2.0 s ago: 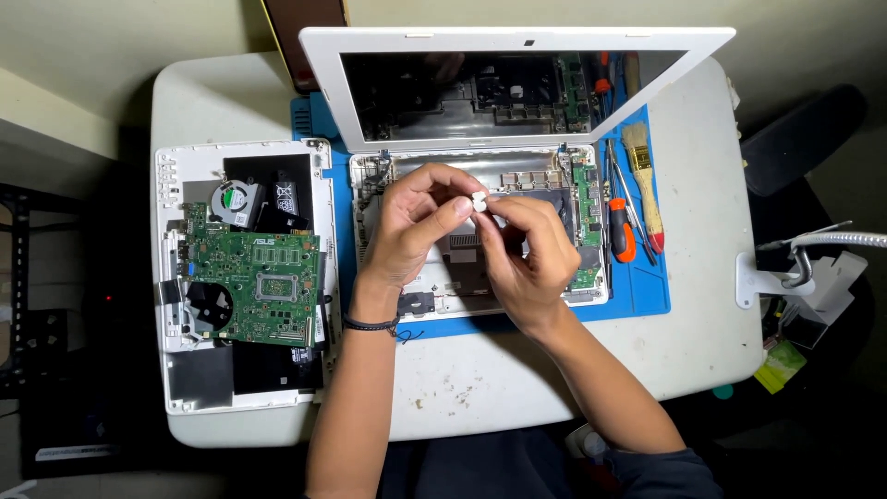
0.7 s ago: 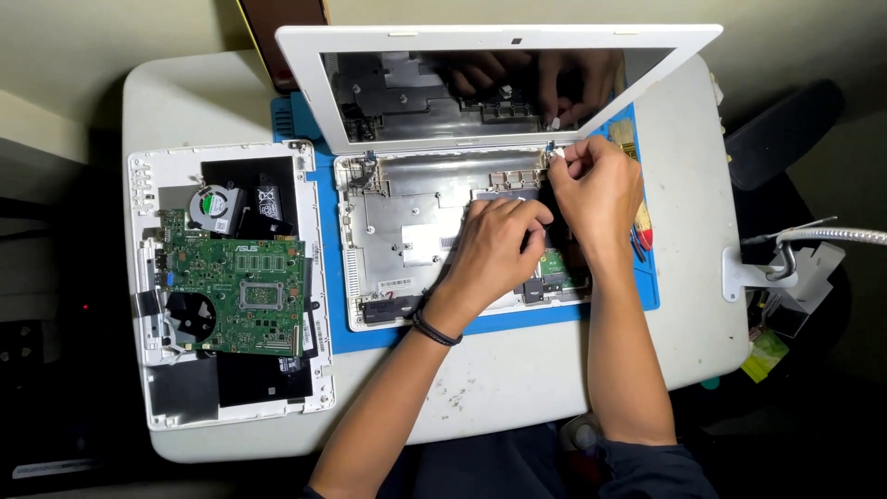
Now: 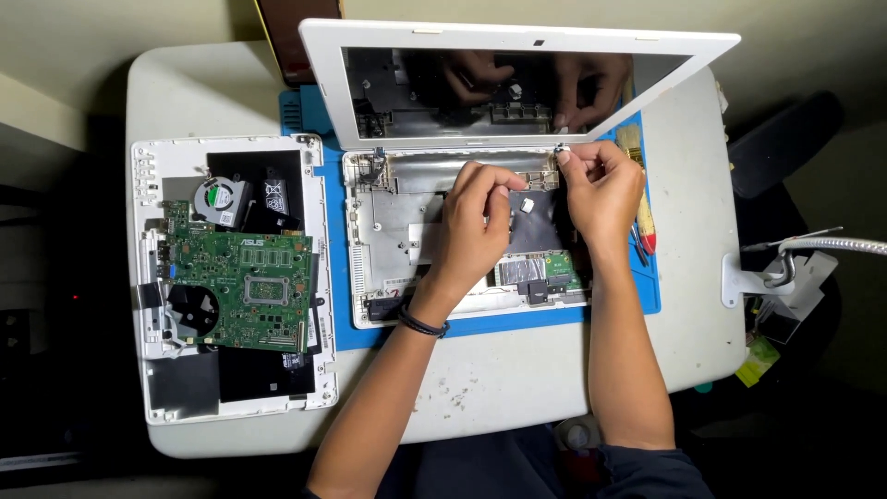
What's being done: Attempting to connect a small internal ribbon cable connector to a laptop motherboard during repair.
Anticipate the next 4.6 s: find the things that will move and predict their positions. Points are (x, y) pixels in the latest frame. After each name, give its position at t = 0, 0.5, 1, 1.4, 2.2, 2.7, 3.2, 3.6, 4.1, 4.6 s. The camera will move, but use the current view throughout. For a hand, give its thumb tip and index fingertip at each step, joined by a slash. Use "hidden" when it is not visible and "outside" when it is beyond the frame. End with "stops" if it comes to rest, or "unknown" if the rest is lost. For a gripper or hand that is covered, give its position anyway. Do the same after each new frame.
small white plastic piece: (563, 157) (558, 156) (558, 155) (559, 154) (564, 156) (557, 157) (559, 151) (530, 157) (533, 162) (537, 163)
left hand: (498, 186)/(519, 186) (497, 194)/(522, 181) (533, 194)/(543, 167) (529, 197)/(540, 168) (528, 197)/(540, 169) (528, 197)/(540, 171) (530, 184)/(537, 164) (524, 166)/(529, 156) (522, 170)/(532, 155) (530, 175)/(531, 154)
right hand: (568, 158)/(571, 157) (563, 162)/(568, 166) (562, 159)/(568, 161) (564, 156)/(569, 158) (566, 164)/(571, 166) (560, 163)/(564, 174) (562, 159)/(565, 156) (539, 165)/(538, 161) (536, 167)/(537, 159) (540, 173)/(543, 158)

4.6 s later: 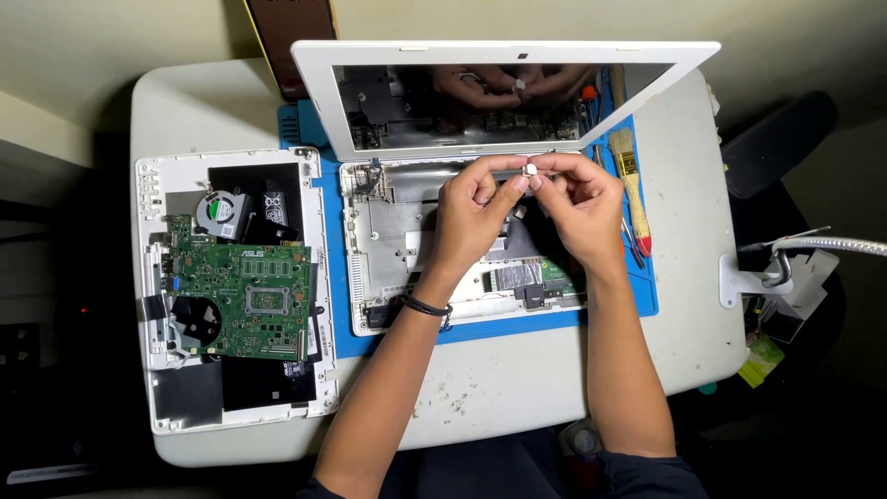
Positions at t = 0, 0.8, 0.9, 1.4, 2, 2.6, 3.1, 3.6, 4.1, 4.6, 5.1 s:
small white plastic piece: (529, 169) (532, 171) (533, 173) (572, 155) (555, 163) (554, 159) (557, 162) (537, 195) (524, 201) (543, 206) (546, 192)
left hand: (523, 182)/(523, 161) (529, 184)/(523, 171) (532, 187)/(523, 175) (527, 193)/(523, 178) (525, 197)/(520, 182) (526, 199)/(526, 187) (526, 200)/(526, 188) (495, 174)/(501, 163) (508, 185)/(515, 177) (526, 187)/(529, 178) (547, 197)/(544, 182)
right hand: (534, 179)/(536, 164) (538, 171)/(533, 163) (541, 171)/(533, 163) (579, 161)/(579, 162) (558, 163)/(562, 173) (559, 162)/(563, 175) (562, 164)/(567, 173) (544, 203)/(546, 203) (534, 207)/(534, 202) (542, 221)/(542, 208) (550, 202)/(551, 185)

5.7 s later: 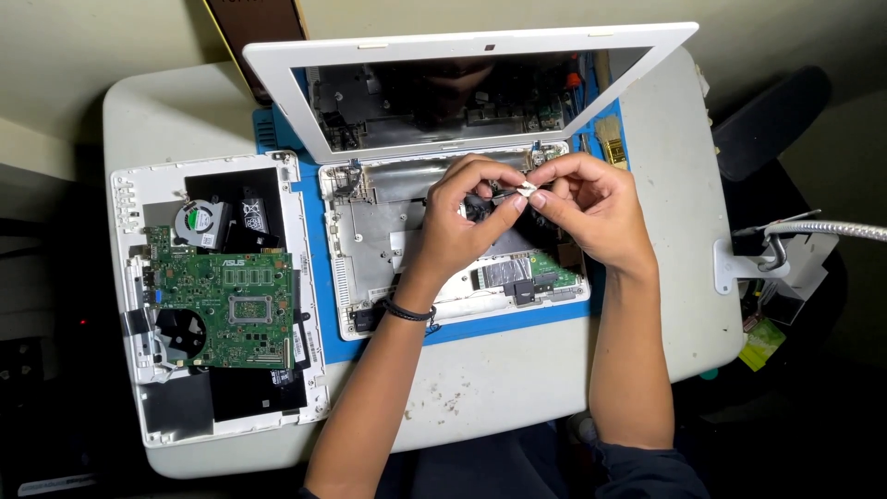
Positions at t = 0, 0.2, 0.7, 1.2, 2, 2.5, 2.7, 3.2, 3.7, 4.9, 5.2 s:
small white plastic piece: (527, 190) (527, 183) (527, 176) (542, 162) (535, 152) (537, 155) (521, 155) (507, 167) (541, 158) stops
left hand: (529, 196)/(523, 179) (526, 189)/(522, 174) (521, 182)/(516, 175) (513, 174)/(516, 161) (525, 208)/(520, 185) (523, 207)/(522, 186) (514, 182)/(511, 163) (503, 170)/(500, 158) (521, 197)/(517, 175) stops
right hand: (530, 197)/(533, 177) (531, 196)/(535, 171) (527, 187)/(532, 171) (546, 174)/(546, 166) (539, 159)/(545, 160) (540, 158)/(546, 165) (529, 163)/(527, 156) (512, 170)/(513, 160) (548, 161)/(546, 151) stops

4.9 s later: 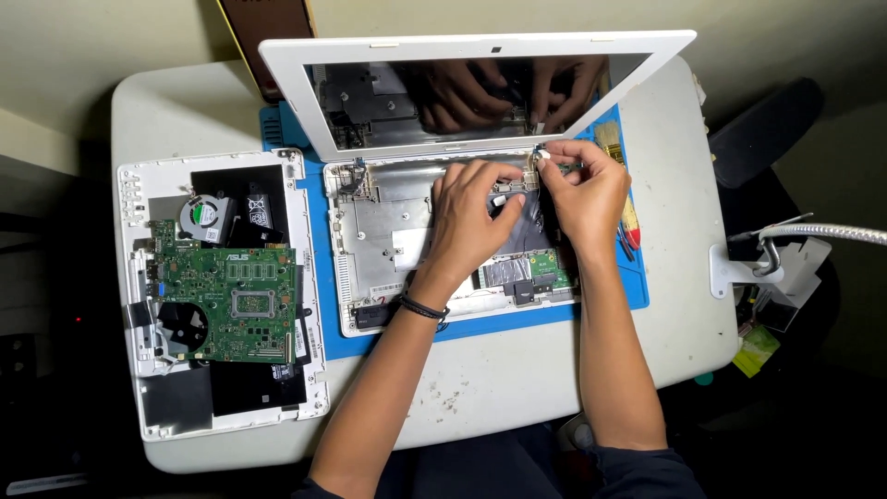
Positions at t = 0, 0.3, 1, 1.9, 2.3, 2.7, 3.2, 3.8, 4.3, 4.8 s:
left hand: (522, 201)/(518, 177) (524, 198)/(520, 176) (533, 195)/(528, 167) (528, 189)/(527, 167) (527, 190)/(525, 168) (533, 170)/(535, 145) (537, 163)/(533, 151) (538, 167)/(531, 158) (549, 179)/(535, 163) (545, 176)/(536, 160)
right hand: (547, 166)/(551, 147) (551, 166)/(550, 149) (548, 162)/(547, 152) (549, 156)/(550, 147) (544, 155)/(543, 148) (552, 159)/(554, 152) (536, 168)/(539, 154) (540, 169)/(538, 157) (550, 167)/(540, 165) (551, 167)/(536, 166)

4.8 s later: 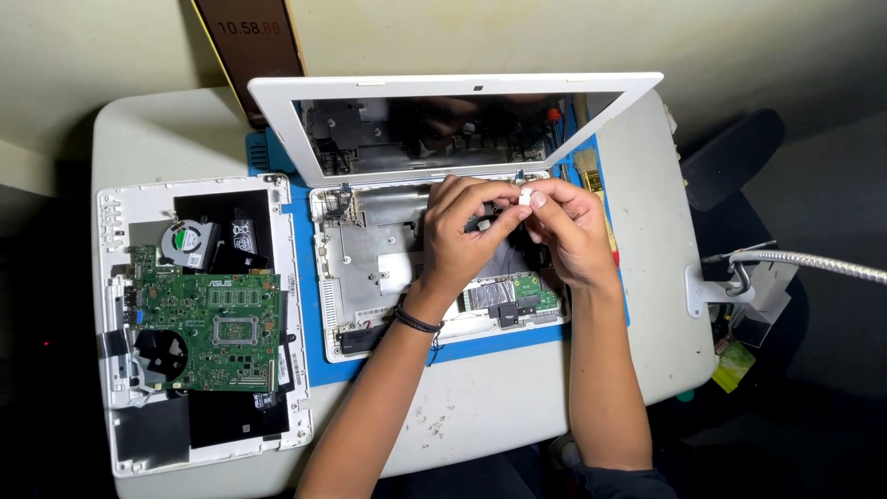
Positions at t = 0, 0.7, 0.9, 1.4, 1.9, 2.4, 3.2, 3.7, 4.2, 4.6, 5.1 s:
small white plastic piece: (525, 197) (525, 196) (523, 195) (515, 198) (515, 195) (482, 202) (481, 203) (406, 212) (358, 193) (350, 195) (353, 201)
left hand: (527, 204)/(519, 189) (524, 202)/(524, 186) (520, 202)/(522, 188) (508, 200)/(515, 188) (505, 201)/(510, 187) (373, 224)/(355, 191) (376, 236)/(346, 195) (348, 232)/(329, 199) (343, 227)/(327, 203) (356, 226)/(333, 202) (354, 214)/(343, 201)
right hand: (533, 194)/(519, 193) (530, 199)/(524, 191) (525, 200)/(519, 186) (508, 206)/(511, 181) (514, 196)/(518, 183) (485, 207)/(486, 201) (485, 207)/(487, 201) (405, 219)/(405, 206) (365, 193)/(365, 188) (354, 193)/(354, 190) (361, 194)/(363, 189)

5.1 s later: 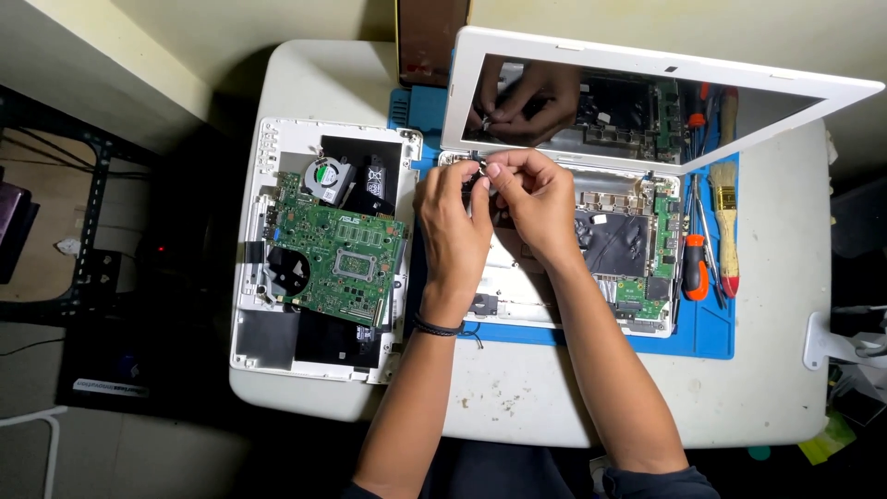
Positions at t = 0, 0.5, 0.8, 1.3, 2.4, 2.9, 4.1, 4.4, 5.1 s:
left hand: (483, 181)/(477, 167) (480, 192)/(473, 167) (473, 189)/(466, 162) (461, 179)/(464, 161) (464, 184)/(467, 162) (460, 184)/(462, 161) (473, 170)/(474, 161) (472, 171)/(466, 155) (481, 170)/(472, 167)
right hand: (491, 164)/(493, 160) (498, 165)/(500, 160) (489, 165)/(490, 159) (486, 161)/(488, 156) (478, 172)/(476, 155) (476, 170)/(474, 155) (480, 170)/(480, 159) (483, 177)/(482, 149) (498, 175)/(486, 165)

